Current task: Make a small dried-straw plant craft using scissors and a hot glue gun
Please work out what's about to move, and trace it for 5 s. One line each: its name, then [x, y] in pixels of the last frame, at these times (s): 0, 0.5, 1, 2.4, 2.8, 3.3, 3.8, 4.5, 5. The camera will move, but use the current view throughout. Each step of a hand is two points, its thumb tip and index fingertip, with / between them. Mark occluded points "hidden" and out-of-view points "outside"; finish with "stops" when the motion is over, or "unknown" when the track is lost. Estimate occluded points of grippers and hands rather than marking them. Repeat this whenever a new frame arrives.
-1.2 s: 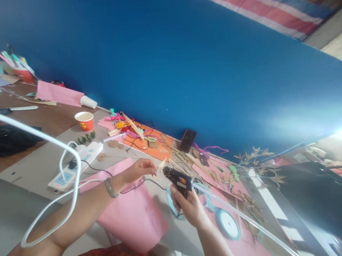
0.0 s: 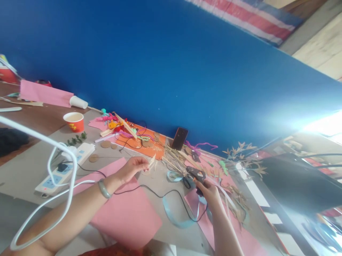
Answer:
black hot glue gun: [197, 175] [189, 174] [189, 175] [189, 175] [189, 175] [191, 176] [192, 177] [223, 172] [215, 179]
small dried straw leaf sprig: [152, 162] [153, 162] [154, 165] [154, 165] [154, 165] [152, 162] [150, 158] stops
right hand: [194, 179]/[198, 186] [188, 177]/[192, 176] [152, 169]/[153, 170] [155, 166]/[155, 168] [153, 167]/[153, 170] [180, 173]/[182, 166] [194, 183]/[196, 186] [220, 181]/[222, 182] [202, 183]/[207, 183]

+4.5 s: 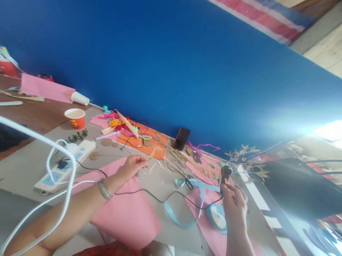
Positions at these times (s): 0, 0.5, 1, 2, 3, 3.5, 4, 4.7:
black hot glue gun: [226, 175] [219, 183] [190, 177] [162, 170] stops
right hand: [222, 184]/[224, 185] [204, 186]/[210, 186] [176, 179]/[178, 187] [158, 173]/[159, 169] [160, 173]/[163, 176] [160, 173]/[164, 179] stops

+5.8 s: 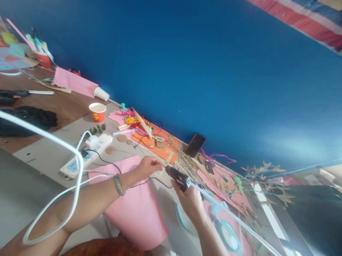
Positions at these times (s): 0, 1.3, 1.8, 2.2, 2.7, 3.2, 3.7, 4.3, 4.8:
black hot glue gun: [178, 177] [207, 183] [199, 191] [208, 195] stops
small dried straw leaf sprig: [166, 161] [165, 155] [171, 162] [171, 198] [167, 194] [168, 183] [166, 167] [163, 156] [165, 160]
thin wire stem: hidden hidden hidden hidden [138, 144] [169, 134] [208, 155] [210, 166] [164, 188]
left hand: [163, 166]/[164, 168] [162, 163]/[161, 166] [167, 169]/[165, 171] [163, 203]/[163, 201] [159, 198]/[159, 197] [160, 188]/[159, 187] [158, 174]/[156, 173] [155, 165]/[152, 166] [158, 169]/[156, 168]
right hand: [174, 180]/[177, 188] [200, 190]/[204, 195] [199, 193]/[206, 193] [158, 168]/[155, 169] [144, 154]/[141, 157] [166, 144]/[165, 148] [205, 162]/[212, 158] [201, 175]/[203, 176] [164, 181]/[165, 184]

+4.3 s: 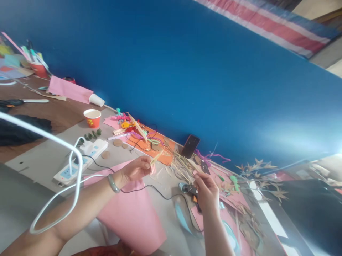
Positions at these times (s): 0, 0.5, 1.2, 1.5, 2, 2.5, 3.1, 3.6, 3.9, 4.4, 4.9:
small dried straw leaf sprig: [157, 158] [159, 161] [160, 174] [161, 180] [161, 180] [163, 182] [163, 185] [163, 183] [163, 186] [164, 193] [164, 190]
thin wire stem: [203, 165] [160, 190] [160, 169] [159, 170] [160, 170] [161, 169] [172, 164] [171, 166] [166, 166] stops
left hand: [149, 167]/[147, 168] [152, 171]/[150, 170] [150, 180]/[149, 180] [152, 185]/[151, 184] [152, 185]/[152, 185] [153, 188]/[153, 187] [152, 191]/[154, 189] [154, 188]/[154, 186] [153, 191]/[154, 189] [155, 196]/[155, 194] [155, 194]/[154, 193]
right hand: [195, 175]/[197, 175] [159, 182]/[160, 186] [158, 168]/[157, 168] [159, 164]/[159, 169] [163, 162]/[159, 167] [165, 164]/[162, 169] [175, 164]/[174, 168] [178, 164]/[176, 164] [167, 163]/[165, 166] stops

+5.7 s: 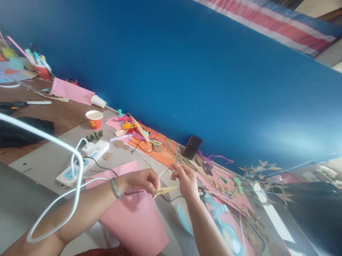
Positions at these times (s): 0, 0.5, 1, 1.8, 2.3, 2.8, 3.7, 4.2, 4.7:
small dried straw leaf sprig: [166, 190] [167, 195] [167, 195] [165, 183] [164, 179] [161, 172] [155, 192] [158, 198] [159, 198]
thin wire stem: [170, 167] [168, 169] [170, 169] [176, 142] hidden hidden hidden hidden hidden
small white strip: hidden hidden hidden hidden hidden hidden [185, 129] [240, 129] hidden
left hand: [156, 195]/[156, 194] [157, 199]/[158, 197] [158, 198]/[159, 197] [156, 190]/[157, 189] [155, 186]/[155, 186] [153, 177]/[151, 178] [151, 197]/[152, 196] [150, 198]/[150, 198] [150, 200]/[151, 197]
right hand: [176, 163]/[172, 167] [172, 165]/[170, 169] [174, 165]/[172, 169] [182, 136]/[182, 138] [176, 140]/[173, 141] [164, 171]/[159, 169] [189, 134]/[187, 134] [242, 134]/[242, 136] unknown

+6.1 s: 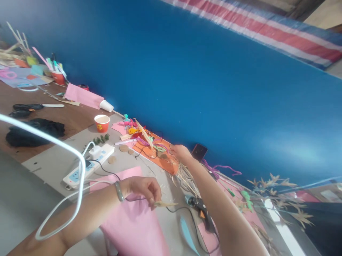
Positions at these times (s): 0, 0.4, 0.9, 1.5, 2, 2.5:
small dried straw leaf sprig: [165, 204] [167, 194] [163, 162] [161, 159] [162, 160] [162, 162]
thin wire stem: hidden [187, 153] [180, 193] [156, 210] stops
left hand: [154, 205]/[156, 204] [157, 199]/[158, 197] [160, 170]/[159, 172] [160, 166]/[159, 168] [161, 167]/[160, 168] [160, 169]/[161, 171]
right hand: [171, 150]/[171, 152] [191, 150]/[189, 152] [183, 192]/[181, 190] [158, 196]/[153, 198] stops

